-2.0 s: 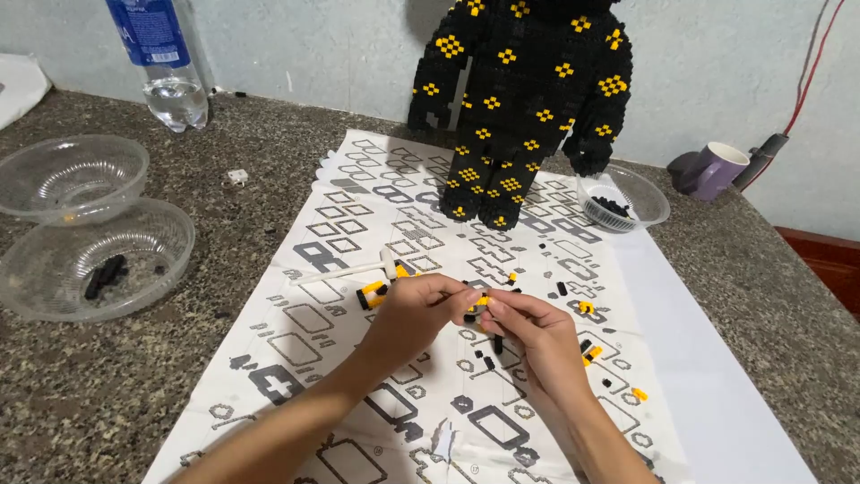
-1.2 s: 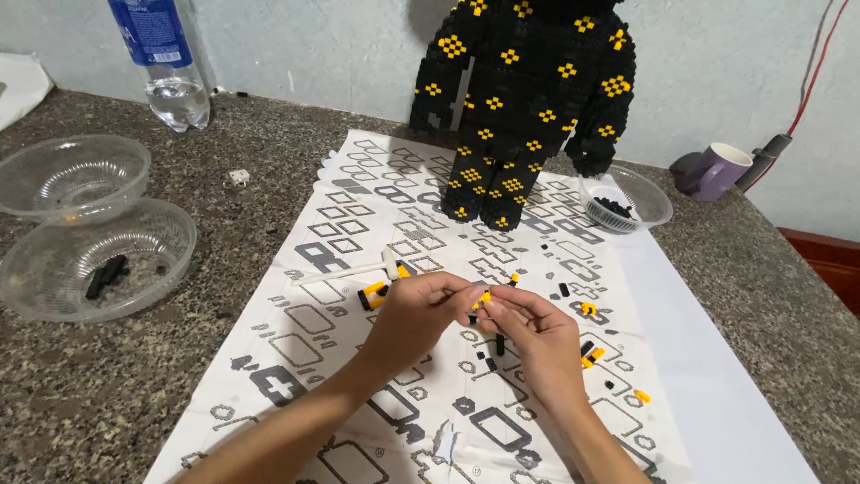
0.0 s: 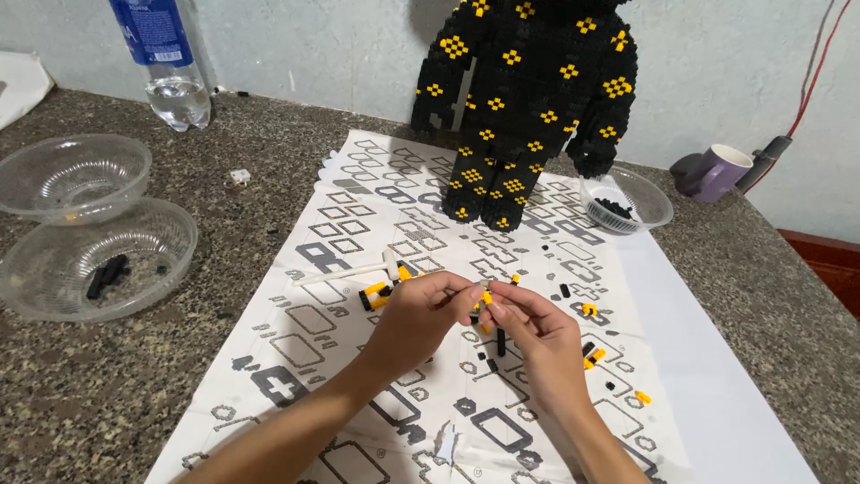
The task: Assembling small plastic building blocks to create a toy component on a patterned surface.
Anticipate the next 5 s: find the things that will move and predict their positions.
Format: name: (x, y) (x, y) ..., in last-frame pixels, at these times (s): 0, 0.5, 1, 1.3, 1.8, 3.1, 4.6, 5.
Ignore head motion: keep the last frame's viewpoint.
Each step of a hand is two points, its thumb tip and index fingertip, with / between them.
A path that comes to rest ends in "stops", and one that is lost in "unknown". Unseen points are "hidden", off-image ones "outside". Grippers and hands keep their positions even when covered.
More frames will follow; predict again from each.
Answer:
left hand: (478, 291)/(472, 319) (474, 291)/(470, 316) (475, 294)/(478, 310) (475, 295)/(479, 309) (473, 299)/(479, 298) stops

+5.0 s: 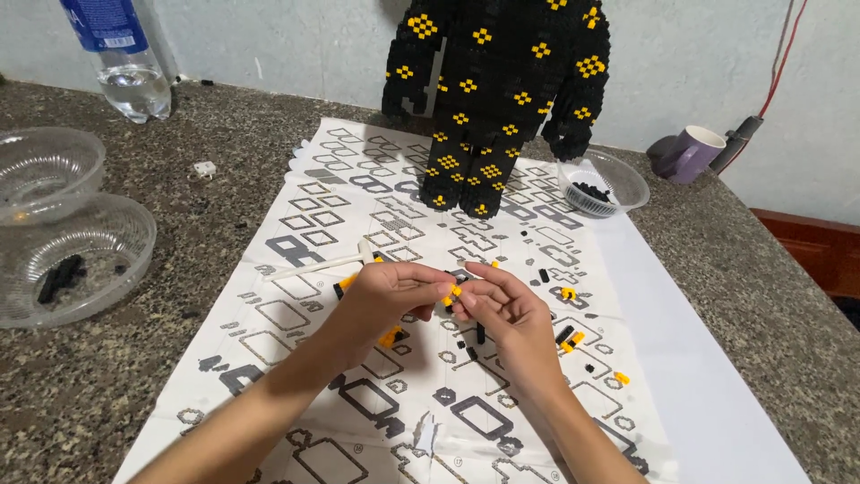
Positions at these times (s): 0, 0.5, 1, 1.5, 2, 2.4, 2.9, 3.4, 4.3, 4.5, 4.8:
small yellow block assembly: (453, 294) (453, 295) (453, 297) (447, 305) (459, 295) (455, 296) (457, 290) (457, 290) (459, 288) (460, 288) (466, 282)
left hand: (446, 288)/(449, 286) (448, 288)/(448, 285) (447, 293)/(448, 287) (446, 298)/(451, 291) (452, 291)/(458, 281) (452, 292)/(458, 285) (448, 285)/(456, 277) (448, 286)/(458, 280) (452, 286)/(455, 278) (440, 276)/(445, 275) (438, 276)/(448, 264)

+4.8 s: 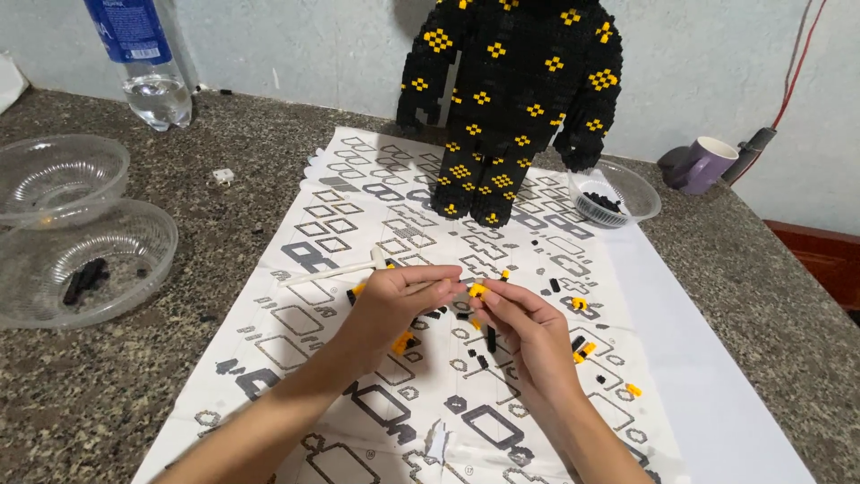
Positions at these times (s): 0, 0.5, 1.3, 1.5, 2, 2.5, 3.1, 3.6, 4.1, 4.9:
left hand: (451, 284)/(460, 272) (455, 291)/(463, 277) (457, 296)/(465, 287) (459, 295)/(465, 286) (459, 296)/(465, 287) (461, 297)/(466, 289) (459, 300)/(467, 294) (462, 302)/(468, 294) (462, 303)/(464, 300) (458, 287)/(465, 279)

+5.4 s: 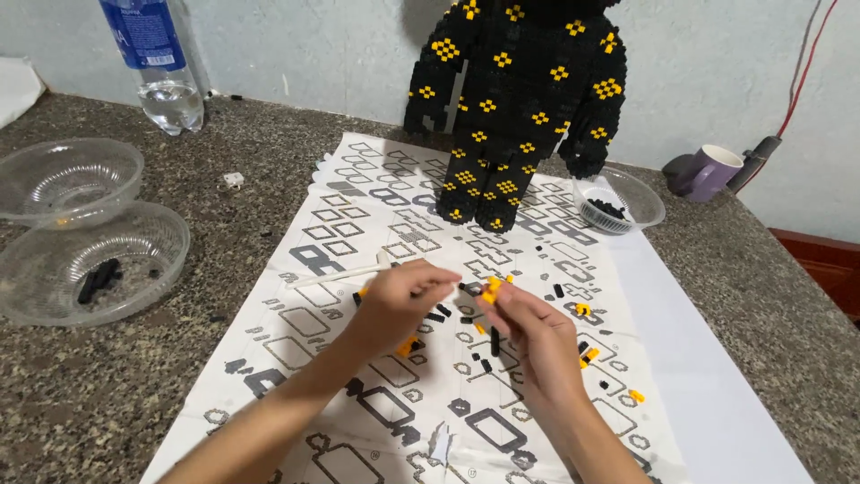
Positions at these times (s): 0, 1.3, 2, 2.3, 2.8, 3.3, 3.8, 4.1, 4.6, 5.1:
small yellow block assembly: (490, 289) (480, 296) (477, 297) (476, 297) (475, 299) (473, 303) (471, 304) (470, 301) (473, 300) (454, 283)
left hand: (449, 284)/(460, 282) (454, 287)/(456, 292) (462, 292)/(474, 287) (460, 291)/(472, 286) (461, 294)/(471, 289) (459, 297)/(469, 298) (458, 297)/(470, 295) (457, 296)/(466, 289) (462, 294)/(468, 289) (448, 274)/(448, 267)
right hand: (498, 298)/(491, 287) (477, 313)/(480, 293) (477, 310)/(477, 293) (476, 312)/(474, 294) (474, 316)/(475, 294) (473, 318)/(476, 297) (471, 319)/(468, 298) (471, 321)/(469, 293) (470, 318)/(469, 291) (511, 289)/(514, 276)

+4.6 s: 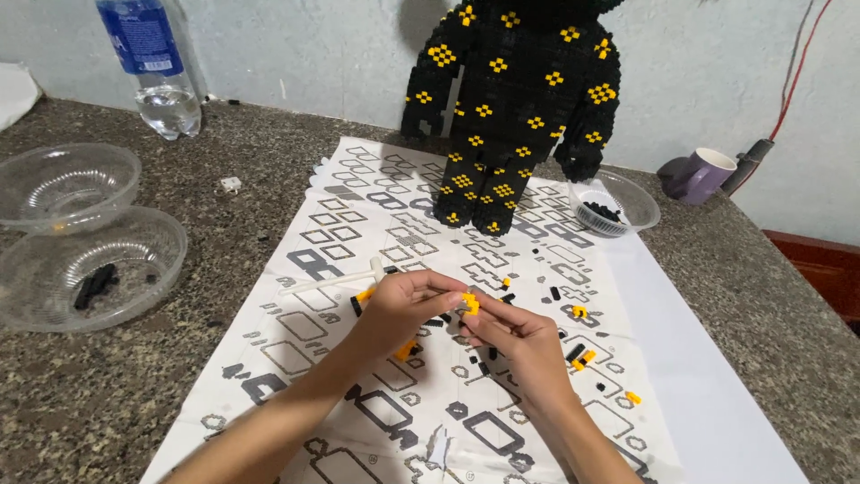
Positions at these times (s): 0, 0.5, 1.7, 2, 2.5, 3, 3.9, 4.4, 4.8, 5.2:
small yellow block assembly: (470, 302) (451, 285) (462, 311) (468, 306) (486, 292) (487, 293) (476, 298) (476, 299) (488, 295) (480, 300)
tiny yellow brick: hidden (478, 330) (478, 330) (478, 330) (478, 330) (473, 316) (462, 288) (464, 291) (423, 266) (392, 275)
left hand: (459, 296)/(465, 292) (445, 276)/(446, 269) (461, 299)/(465, 294) (462, 302)/(465, 293) (470, 347)/(480, 322) (472, 350)/(478, 352) (458, 294)/(465, 283) (460, 297)/(468, 284) (420, 270)/(429, 260) (398, 273)/(410, 281)
right hand: (468, 320)/(467, 293) (508, 291)/(511, 278) (470, 311)/(460, 292) (479, 314)/(472, 291) (496, 308)/(493, 283) (496, 307)/(493, 282) (488, 310)/(484, 289) (492, 307)/(484, 289) (502, 300)/(491, 284) (488, 302)/(486, 291)

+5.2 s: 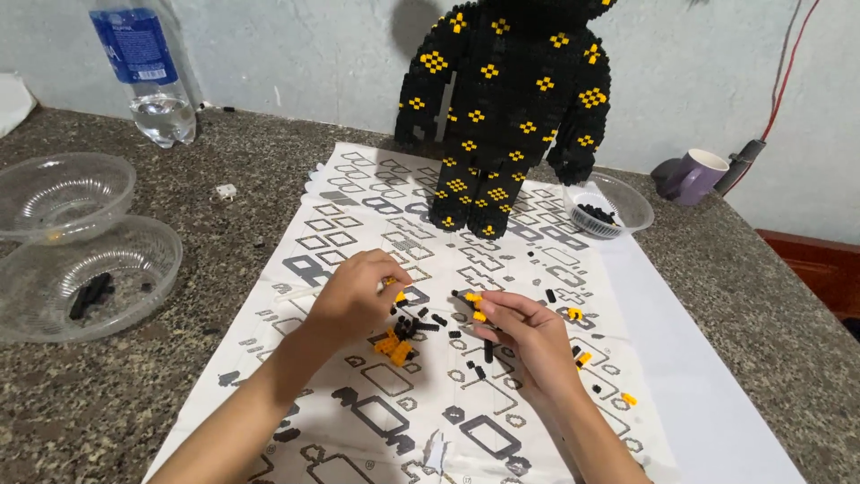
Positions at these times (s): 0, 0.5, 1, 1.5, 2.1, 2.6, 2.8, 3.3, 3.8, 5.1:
tiny yellow brick: (388, 281) (407, 285) (428, 290) (451, 296) (458, 300) hidden hidden hidden hidden hidden
left hand: (394, 279)/(406, 286) (391, 292)/(391, 318) (448, 289)/(456, 298) (457, 302)/(462, 296) (457, 305)/(463, 295) stops
right hand: (483, 307)/(481, 296) (478, 313)/(479, 291) (472, 320)/(474, 296) (468, 321)/(469, 295) (465, 322)/(467, 296) (465, 323)/(469, 296) (466, 323)/(468, 296) (464, 323)/(466, 296) (463, 322)/(465, 296) (469, 327)/(463, 298)

